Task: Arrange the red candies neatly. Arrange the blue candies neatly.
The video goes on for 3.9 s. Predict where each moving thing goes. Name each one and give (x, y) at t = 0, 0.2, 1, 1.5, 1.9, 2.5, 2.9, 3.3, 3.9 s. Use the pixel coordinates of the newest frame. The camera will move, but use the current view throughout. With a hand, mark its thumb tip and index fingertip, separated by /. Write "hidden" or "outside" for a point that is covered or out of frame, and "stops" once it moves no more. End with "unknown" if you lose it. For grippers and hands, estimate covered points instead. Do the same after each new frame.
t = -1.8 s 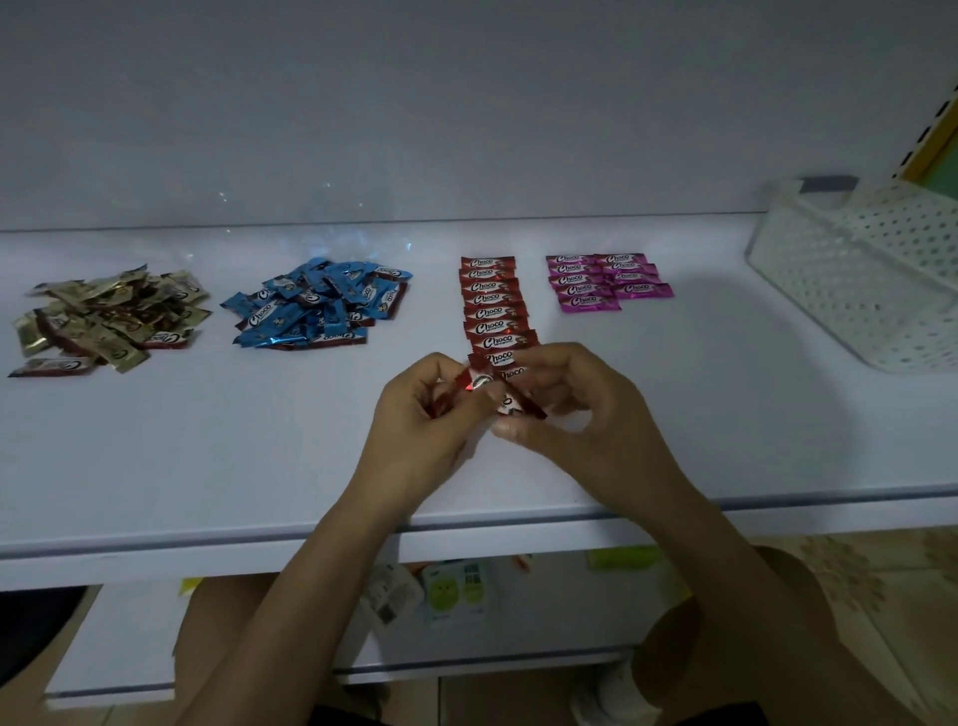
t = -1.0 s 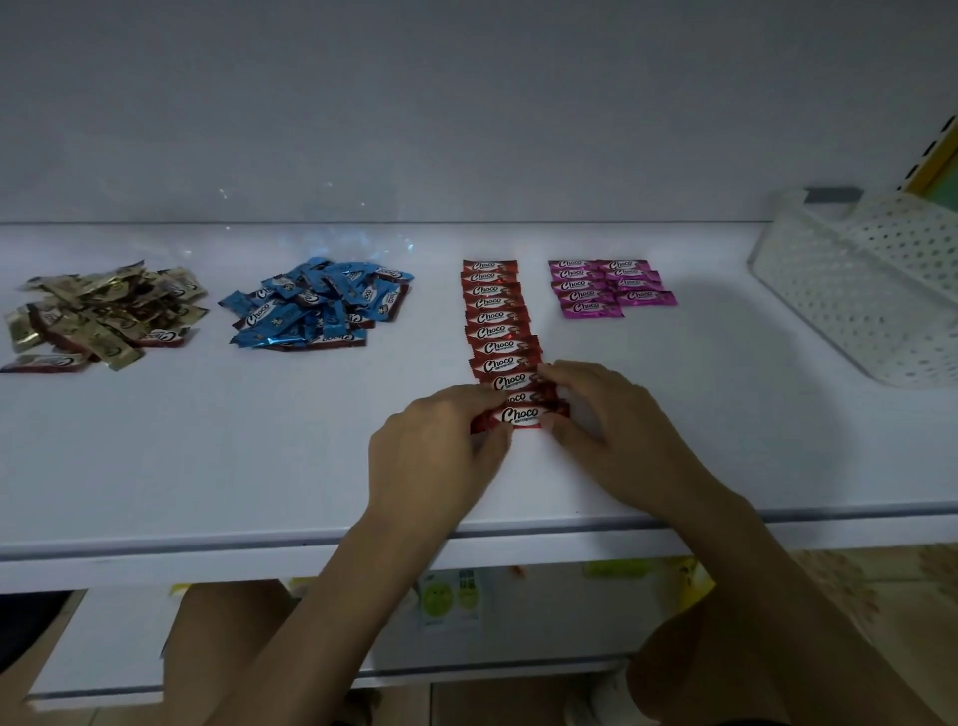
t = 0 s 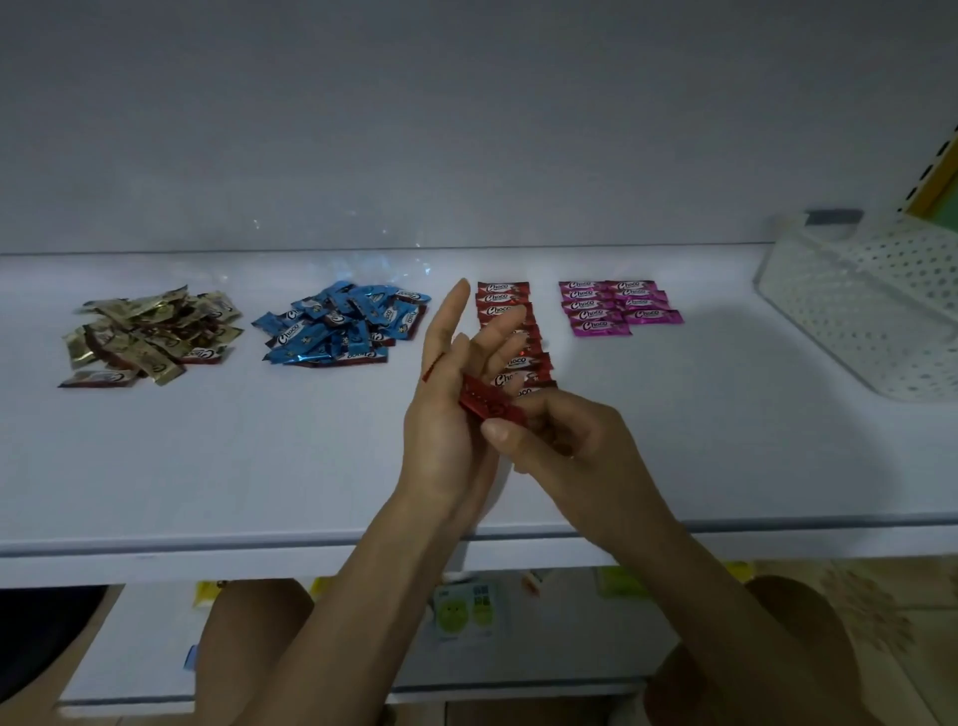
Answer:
red Choco candy: (489, 400) (530, 398) (547, 428) (543, 452) stops
left hand: (459, 327)/(471, 278) (490, 349)/(513, 319) (554, 437)/(556, 432) (527, 434)/(529, 434) (529, 450)/(516, 413) (498, 437)/(475, 403) (331, 394)/(308, 345) (300, 397)/(280, 347) (292, 403)/(293, 371)
right hand: (481, 426)/(487, 432) (528, 414)/(533, 408) (557, 410)/(568, 370) (560, 432)/(557, 418) (550, 440)/(567, 428) (553, 419)/(560, 405) (333, 373)/(347, 329) (284, 358)/(312, 318) (292, 367)/(317, 324)

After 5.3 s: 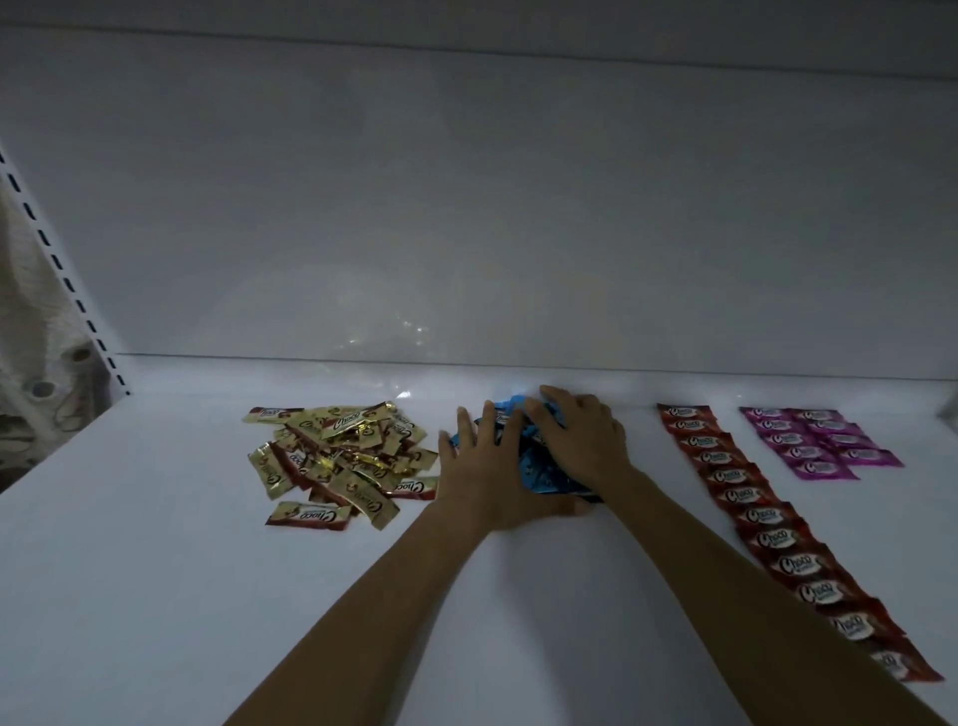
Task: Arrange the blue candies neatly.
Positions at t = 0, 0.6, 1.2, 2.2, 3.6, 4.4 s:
pile of blue candies: (533, 448) (500, 479) (455, 477) (486, 495) (471, 511) (495, 513)
pile of gold candies: (341, 460) (337, 468) (325, 456) stops
left hand: (579, 506)/(516, 399) (554, 530)/(490, 431) (493, 535)/(459, 420) (511, 520)/(479, 410) (455, 374)/(459, 383) (456, 360)/(463, 377)
right hand: (531, 404)/(542, 390) (508, 432)/(501, 429) (468, 432)/(470, 427) (504, 448)/(488, 444) (486, 447)/(477, 435) (510, 432)/(503, 420)

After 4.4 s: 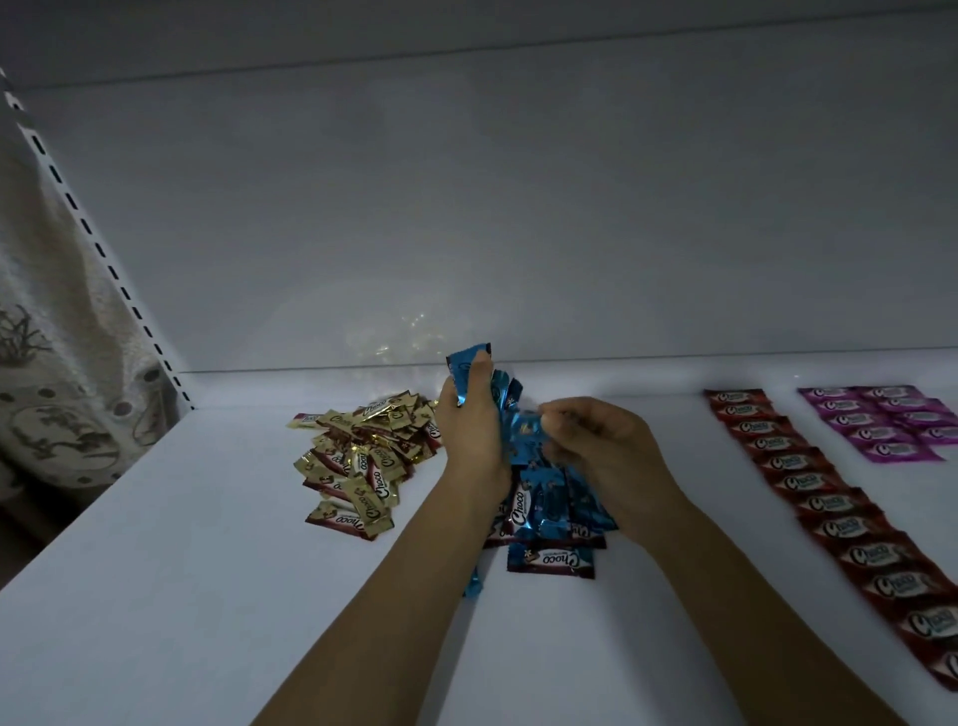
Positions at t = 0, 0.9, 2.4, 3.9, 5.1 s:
handful of blue candies: (476, 380) (545, 413) (559, 410) (559, 407) (522, 390)
blue Choco candy: (525, 436) (619, 432) (631, 442) (638, 410) (642, 395)
left hand: (487, 356)/(495, 372) (564, 402)/(564, 419) (582, 410)/(571, 424) (580, 404)/(568, 418) (538, 379)/(540, 397)
right hand: (544, 424)/(537, 413) (622, 416)/(631, 421) (671, 436)/(651, 413) (638, 422)/(636, 399) (570, 432)/(569, 440)

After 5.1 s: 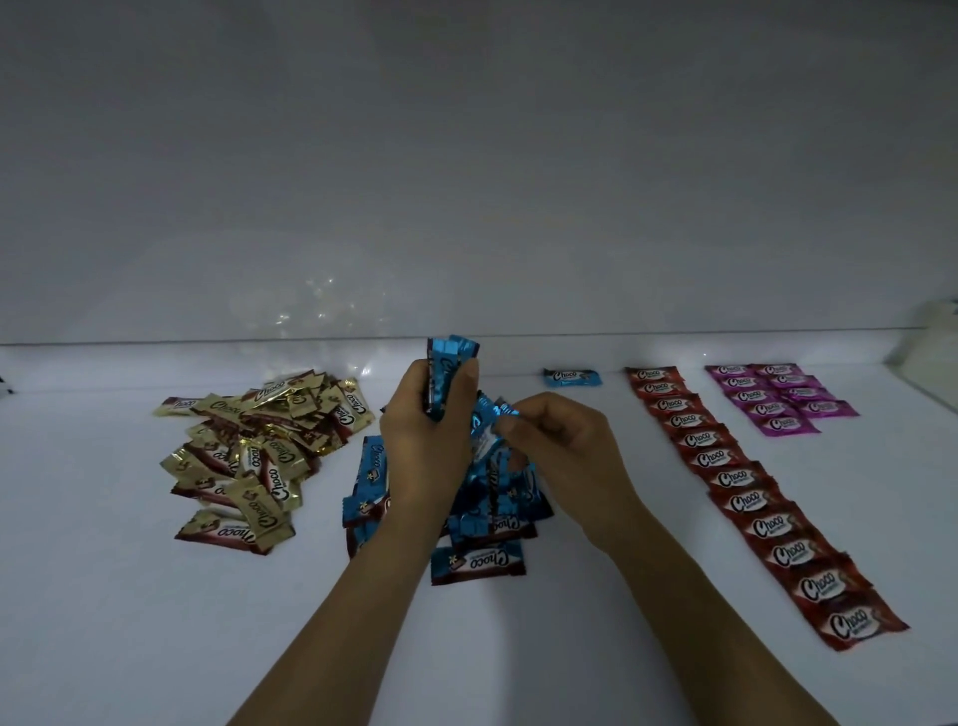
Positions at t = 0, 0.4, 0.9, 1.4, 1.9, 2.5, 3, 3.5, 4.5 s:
handful of blue candies: (448, 374) (454, 379) (463, 390) (463, 391) (451, 382) (463, 387) (479, 403) (486, 405) (469, 393)
blue Choco candy: (493, 424) (535, 387) (582, 402) (545, 422) (515, 380) stops
blue Choco candy: hidden hidden hidden hidden hidden (504, 390) (567, 413) (589, 386) (556, 419)
left hand: (466, 361)/(468, 382) (474, 364)/(480, 370) (483, 383)/(481, 401) (481, 384)/(479, 406) (466, 373)/(466, 409) (485, 378)/(476, 429) (510, 401)/(486, 442) (517, 402)/(489, 442) (497, 387)/(483, 425)
right hand: (500, 420)/(499, 429) (558, 390)/(562, 386) (601, 394)/(609, 391) (565, 430)/(543, 414) (528, 414)/(510, 382) (511, 406)/(504, 402) (588, 395)/(590, 398) (593, 386)/(596, 397) (563, 407)/(551, 385)

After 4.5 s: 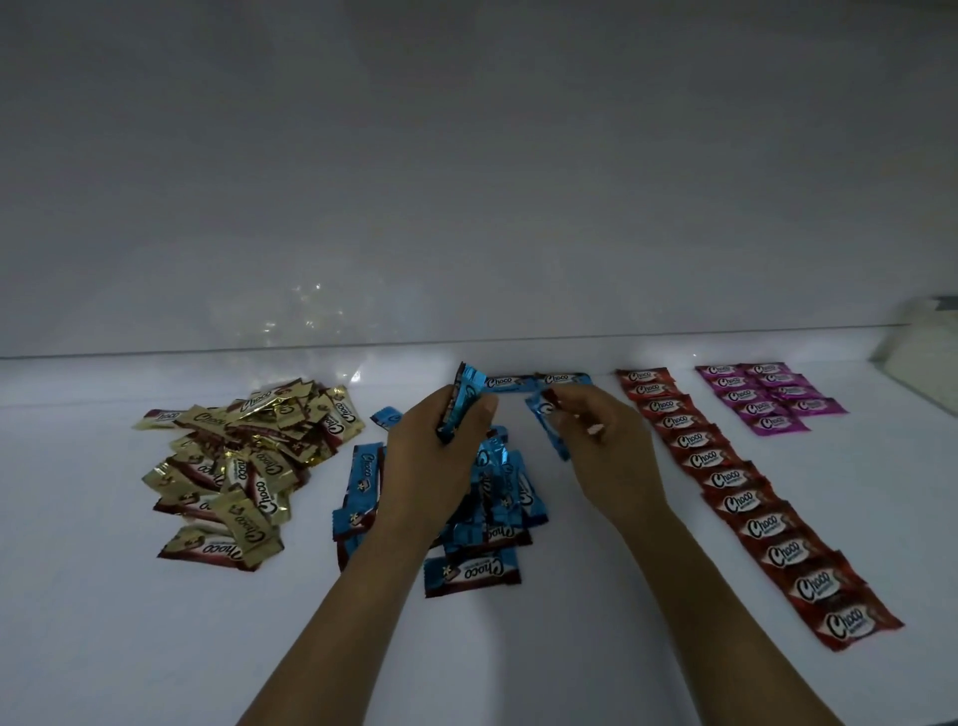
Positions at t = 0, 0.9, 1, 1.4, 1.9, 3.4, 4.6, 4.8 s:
handful of blue candies: (461, 400) (436, 391) (437, 391) (448, 390) (467, 422) (465, 430) (441, 420) (446, 420)
blue Choco candy: (549, 424) (504, 399) stops
blue Choco candy: hidden hidden hidden hidden (527, 369) (571, 428) (565, 397) (569, 392)
left hand: (489, 393)/(476, 432) (463, 375)/(457, 407) (465, 378)/(458, 413) (476, 377)/(490, 407) (506, 394)/(512, 426) (494, 405)/(494, 420) (431, 375)/(459, 384) (432, 370)/(464, 381)
right hand: (556, 411)/(543, 389) (510, 446)/(499, 396) (507, 451)/(502, 397) (523, 388)/(514, 379) (553, 364)/(537, 377) (582, 402)/(573, 382) (559, 421)/(553, 388) (541, 418)/(530, 379)

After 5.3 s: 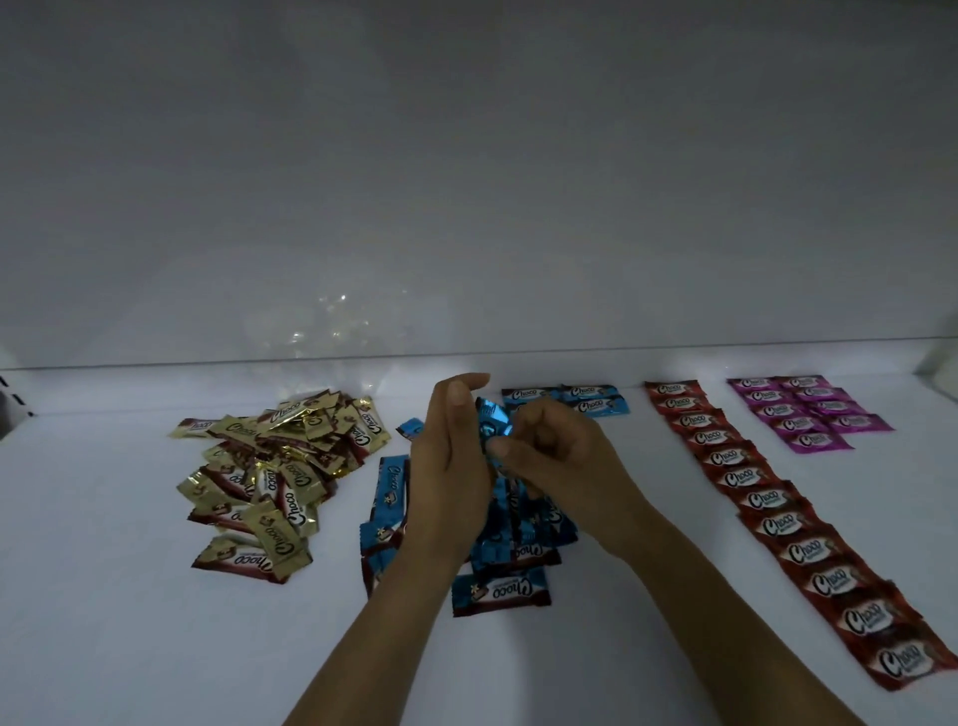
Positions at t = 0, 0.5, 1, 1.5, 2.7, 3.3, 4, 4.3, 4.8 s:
handful of blue candies: (488, 430) (499, 440) (493, 447) (467, 433) (487, 418) (495, 427) (489, 419) (469, 404) (502, 445)
blue Choco candy: (495, 419) (548, 392) (617, 378) (564, 406) (571, 445) (562, 434) (537, 430) stops
left hand: (453, 383)/(494, 376) (535, 422)/(539, 409) (492, 408)/(503, 421) (460, 394)/(491, 371) (502, 410)/(505, 407) (511, 418)/(506, 412) (503, 410)/(506, 413) (473, 392)/(488, 410) (542, 430)/(552, 398)
right hand: (489, 447)/(504, 449) (555, 396)/(546, 402) (599, 382)/(606, 374) (564, 401)/(591, 350) (572, 426)/(592, 443) (577, 443)/(565, 418) (553, 421)/(546, 420) (520, 448)/(509, 456) (551, 398)/(525, 393)

